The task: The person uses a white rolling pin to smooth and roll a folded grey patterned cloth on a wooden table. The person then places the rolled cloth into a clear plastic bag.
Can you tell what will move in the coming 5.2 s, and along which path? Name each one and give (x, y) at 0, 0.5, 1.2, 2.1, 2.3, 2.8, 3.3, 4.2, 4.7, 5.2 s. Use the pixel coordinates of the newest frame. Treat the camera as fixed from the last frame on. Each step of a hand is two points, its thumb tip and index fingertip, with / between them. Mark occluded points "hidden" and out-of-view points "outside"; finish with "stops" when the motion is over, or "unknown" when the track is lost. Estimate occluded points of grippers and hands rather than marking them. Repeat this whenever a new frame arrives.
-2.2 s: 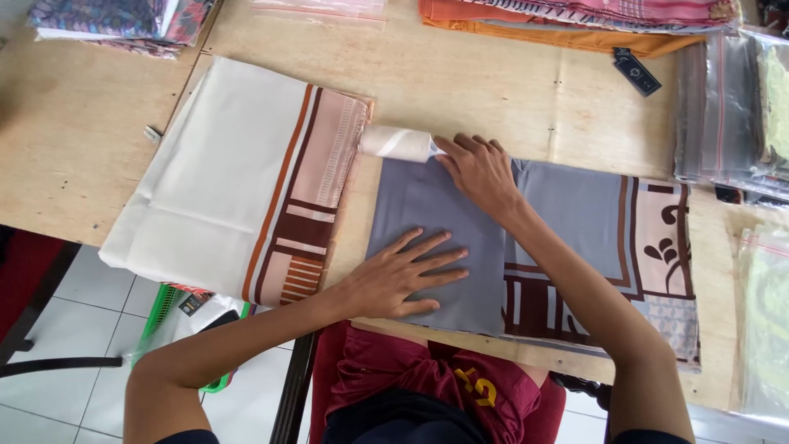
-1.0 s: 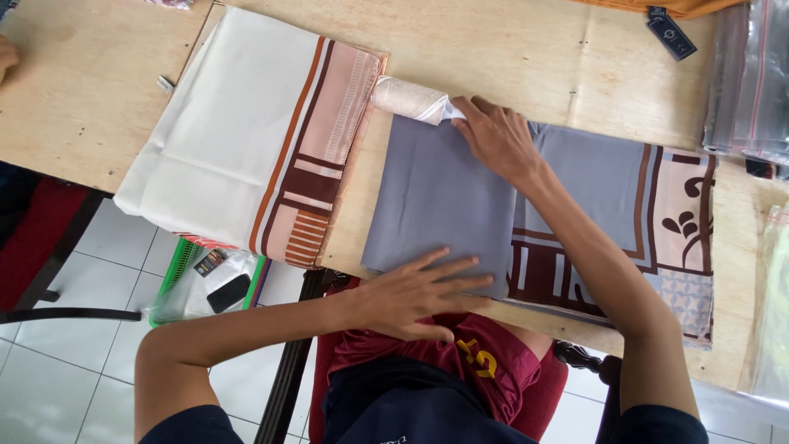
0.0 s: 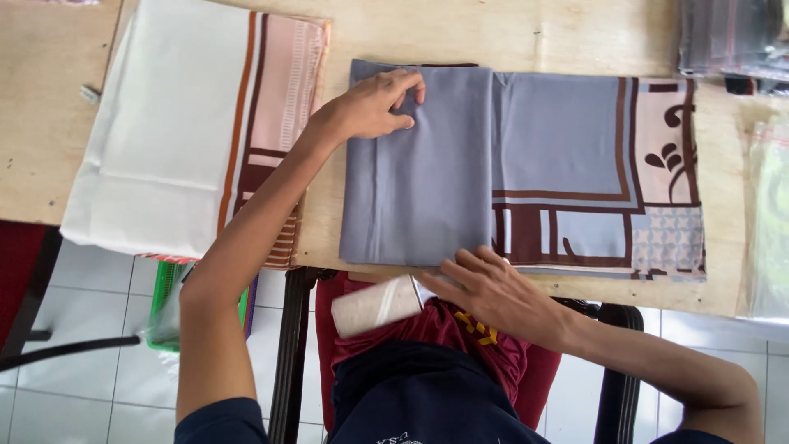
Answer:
white lint roller: (387, 303) (605, 186) (766, 170) stops
grey patterned cloth: (520, 170) (520, 170) (520, 170) (520, 170) (520, 170) (520, 174) (540, 175) (593, 173) stops
left hand: (409, 122)/(413, 105) (484, 206)/(495, 179) (526, 186)/(544, 150) (416, 112)/(395, 52) (387, 115)/(353, 48) (380, 69)/(383, 52) (411, 41)/(413, 45) (635, 59)/(623, 55) (619, 81)/(628, 73) (648, 149)/(676, 104)
right hand: (451, 282)/(418, 274) (609, 257)/(621, 239) (746, 225)/(772, 213) (638, 171)/(683, 151) (525, 216)/(537, 185) (333, 236)/(354, 207) (382, 202)/(396, 205) (654, 225)/(655, 219) (654, 236)/(646, 224) (722, 241)/(756, 227)

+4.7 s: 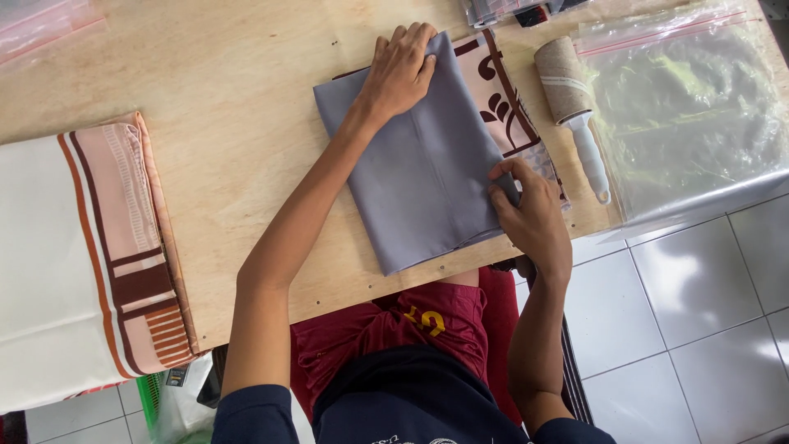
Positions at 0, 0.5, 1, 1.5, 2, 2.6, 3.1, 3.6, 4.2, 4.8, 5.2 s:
white lint roller: (566, 90) (566, 90) (575, 73) (358, 157) (329, 75) (288, 108) (202, 125) (348, 102) (409, 148) (382, 67) (317, 171)
grey patterned cloth: (438, 150) (436, 153) (436, 153) (436, 153) (436, 153) (426, 155) (366, 178) (381, 180) stops
left hand: (429, 55)/(433, 45) (473, 109)/(471, 63) (464, 258)/(490, 224) (426, 279)/(450, 239) (413, 268)/(428, 247) (382, 229)/(383, 243) (318, 324)/(328, 288) (431, 234)/(458, 227) (443, 285)/(468, 237) (450, 287)/(473, 237) (449, 288)/(473, 238)
right hand: (500, 191)/(491, 183) (560, 170)/(580, 147) (579, 147)/(584, 134) (403, 155)/(392, 143) (358, 92)/(358, 61) (326, 100)/(324, 98) (249, 125)/(239, 104) (392, 108)/(371, 90) (452, 145)/(439, 131) (427, 76)/(417, 66) (355, 162)/(345, 148)

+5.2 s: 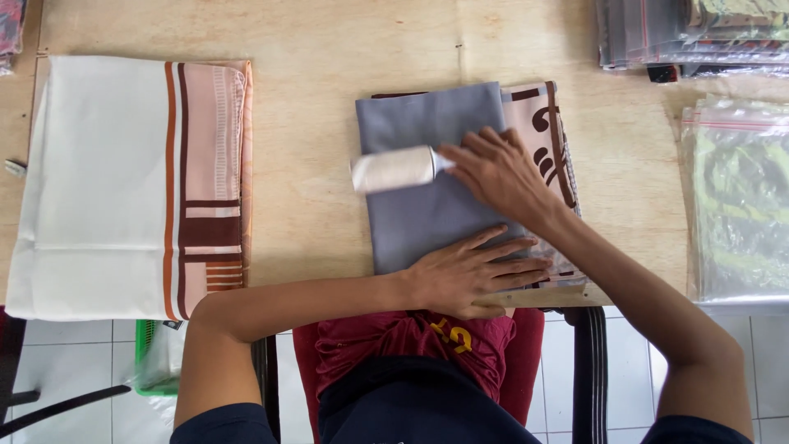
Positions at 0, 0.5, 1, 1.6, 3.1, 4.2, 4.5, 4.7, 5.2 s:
white lint roller: (404, 166) (392, 123) (374, 99) (379, 163) (483, 137) (495, 182) (493, 243) (494, 286) (485, 247)
left hand: (504, 317)/(548, 276) (496, 301)/(522, 264) (470, 303)/(501, 257) (416, 132)/(426, 132) (466, 329)/(504, 281) (537, 135)/(533, 141) (503, 154)/(514, 139) (506, 156)/(513, 139) (507, 198)/(518, 190)
right hand: (449, 169)/(441, 152) (437, 132)/(436, 117) (416, 103)/(414, 91) (431, 169)/(420, 154) (528, 149)/(524, 134) (535, 192)/(535, 176) (534, 255)/(532, 237) (542, 299)/(538, 283) (530, 264)/(527, 241)

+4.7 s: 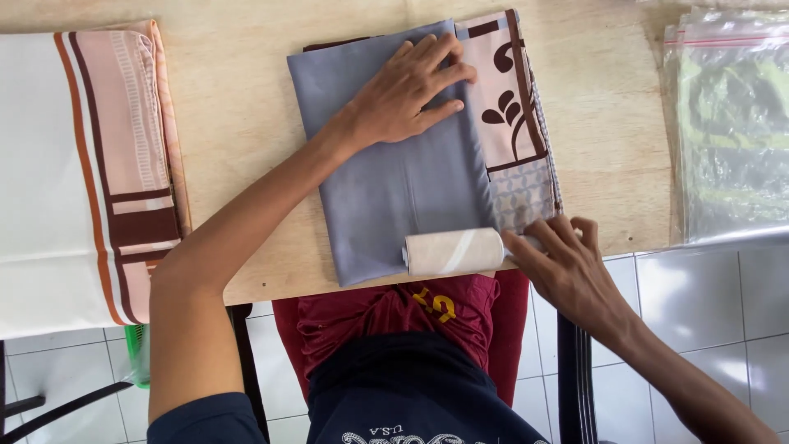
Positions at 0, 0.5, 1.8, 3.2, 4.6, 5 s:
white lint roller: (464, 250) (448, 210) (405, 150) (461, 237) (363, 123) (331, 48)
left hand: (462, 103)/(467, 82) (452, 152)/(464, 141) (458, 312)/(506, 296) (433, 187)/(458, 160) (473, 292)/(507, 238) (473, 292)/(511, 241)
right hand: (516, 258)/(508, 242) (498, 223)/(492, 198) (460, 152)/(441, 128) (508, 242)/(502, 220) (414, 127)/(404, 102) (373, 49)/(380, 35)

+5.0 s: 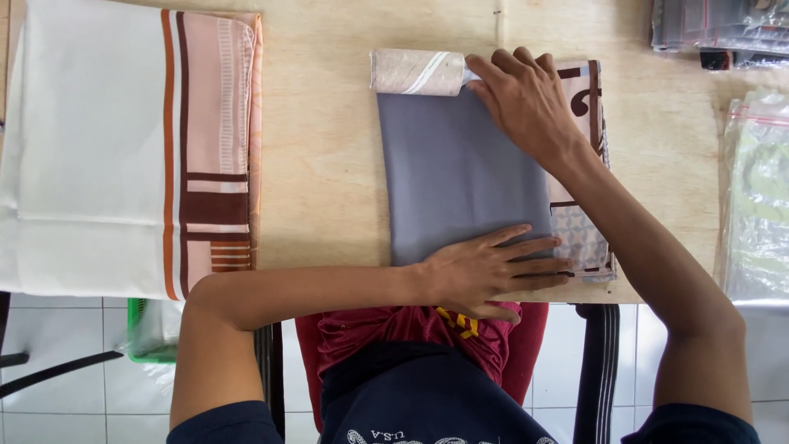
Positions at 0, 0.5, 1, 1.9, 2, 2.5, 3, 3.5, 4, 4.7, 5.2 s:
white lint roller: (428, 73) (430, 103) (420, 242) (596, 204) (597, 175) (607, 65) (599, 108) (588, 247) (590, 271) (603, 231) (604, 100)
left hand: (520, 322)/(568, 280) (526, 285)/(536, 286) (464, 142)/(476, 119) (515, 292)/(569, 262) (515, 277)/(570, 262) (528, 326)/(573, 272) (632, 46)/(623, 71) (583, 101)/(601, 85) (602, 106)/(609, 92) (527, 324)/(581, 290) (521, 290)/(582, 301)
right hand: (469, 82)/(475, 69) (479, 121)/(479, 99) (499, 246)/(463, 231) (646, 222)/(639, 199) (647, 192)/(642, 172) (649, 84)/(654, 68) (639, 123)/(643, 111) (634, 259)/(634, 245) (636, 285)/(637, 270) (644, 248)/(643, 228) (646, 113)/(647, 97)

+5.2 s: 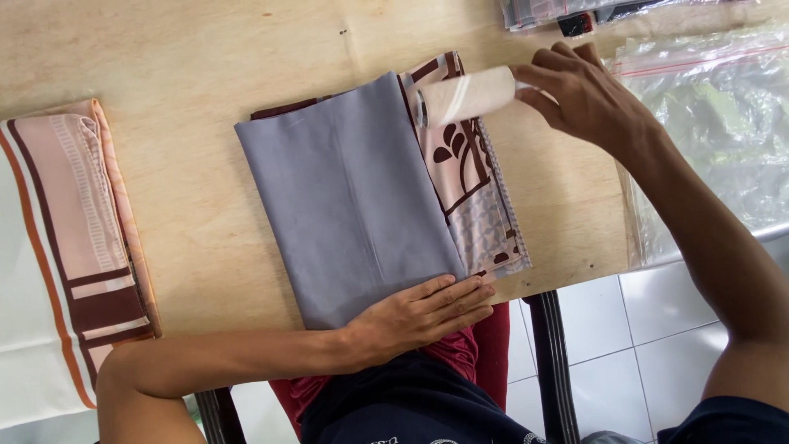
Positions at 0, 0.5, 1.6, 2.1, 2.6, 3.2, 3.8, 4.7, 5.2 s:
white lint roller: (476, 94) (480, 69) (513, 177) (426, 246) (380, 273) (459, 245) (413, 163) (385, 83) (405, 135)
grey patterned cloth: (382, 191) (382, 191) (378, 211) (353, 215) (359, 206) stops
left hand: (438, 307)/(492, 309) (474, 243)/(520, 243) (440, 98)/(444, 100) (353, 115)/(355, 128) (339, 156)/(351, 149) (452, 362)/(490, 335) (441, 323)/(477, 313) (437, 331)/(486, 333) (417, 102)/(420, 115)
right hand: (518, 98)/(515, 81) (526, 91)/(526, 94) (487, 237)/(529, 228) (438, 283)/(446, 244) (402, 303)/(421, 274) (502, 256)/(503, 248) (453, 161)/(456, 145) (425, 98)/(438, 84) (446, 146)/(450, 134)

